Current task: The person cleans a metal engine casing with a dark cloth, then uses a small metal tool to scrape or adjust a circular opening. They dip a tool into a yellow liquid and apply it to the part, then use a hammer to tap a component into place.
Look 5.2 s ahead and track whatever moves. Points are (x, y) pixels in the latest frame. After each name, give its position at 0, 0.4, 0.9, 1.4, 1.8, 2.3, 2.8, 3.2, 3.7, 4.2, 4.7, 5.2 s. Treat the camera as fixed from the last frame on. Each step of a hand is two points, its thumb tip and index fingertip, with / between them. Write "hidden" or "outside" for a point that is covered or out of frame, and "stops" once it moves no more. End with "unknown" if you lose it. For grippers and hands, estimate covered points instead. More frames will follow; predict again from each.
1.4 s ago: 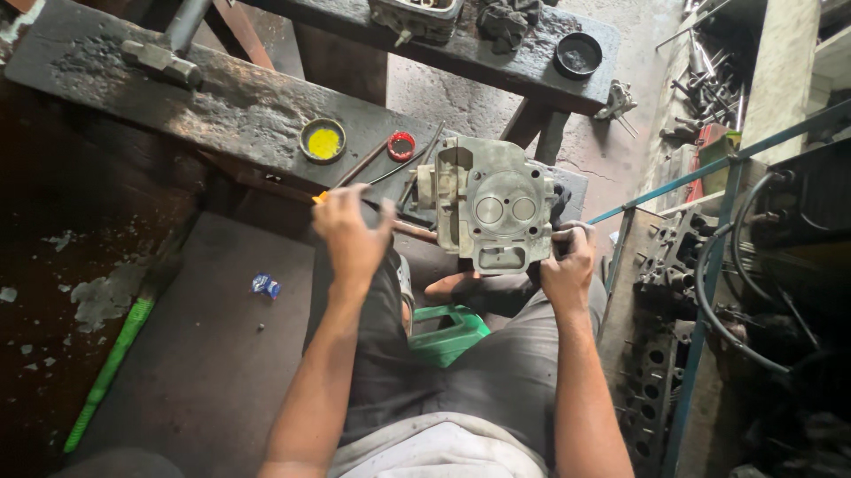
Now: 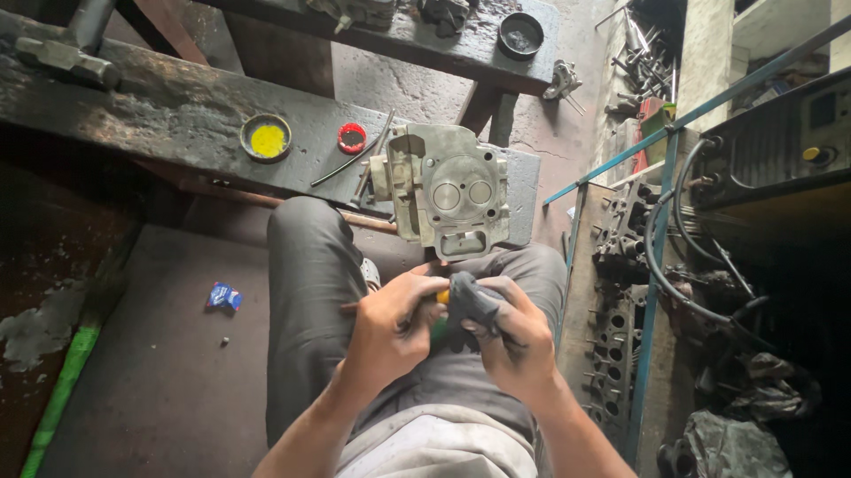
dark cloth: (472, 303) (466, 327) (516, 301) (444, 192) (441, 214) (515, 222) (513, 191) stops
wooden lapping stick with orange suction cup: (396, 303) (428, 324) (403, 288) (385, 269) (383, 277) (380, 286) (416, 293) (448, 224) (420, 202) (424, 200) (436, 202) (428, 209)
left hand: (432, 309)/(443, 285) (438, 324)/(445, 329) (446, 301)/(448, 282) (411, 248)/(382, 240) (405, 245)/(383, 238) (391, 242)/(386, 242) (400, 255)/(435, 269) (451, 281)/(447, 295) (445, 262)/(441, 268) stops
right hand: (474, 319)/(470, 300) (502, 351)/(463, 324) (502, 282)/(495, 280) (446, 215)/(446, 183) (442, 240)/(438, 208) (516, 232)/(519, 208) (415, 379)/(418, 323) (499, 251)/(501, 273) (431, 216)/(463, 235) (455, 202)/(468, 226) (472, 199)/(468, 224) (448, 206)/(464, 227)

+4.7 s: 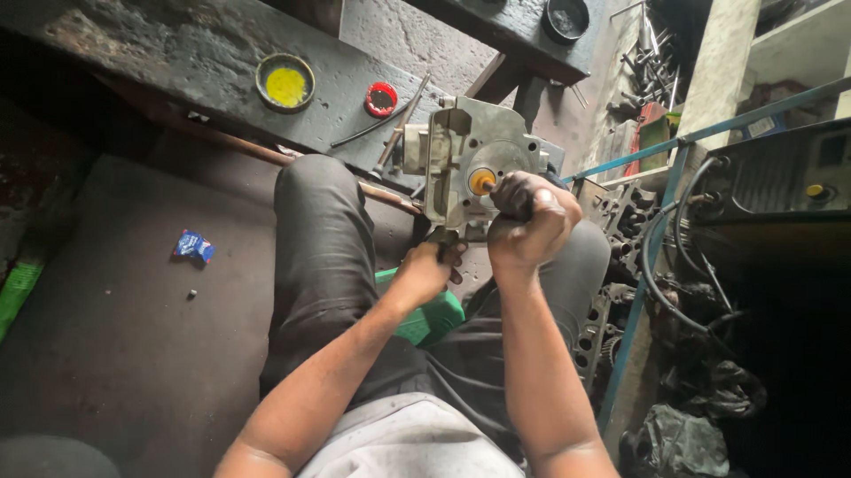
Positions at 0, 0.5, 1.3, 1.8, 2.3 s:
right hand: (543, 196)/(524, 219) (525, 200)/(523, 222) (526, 233)/(538, 204) (542, 231)/(539, 234) (561, 204)/(549, 233)

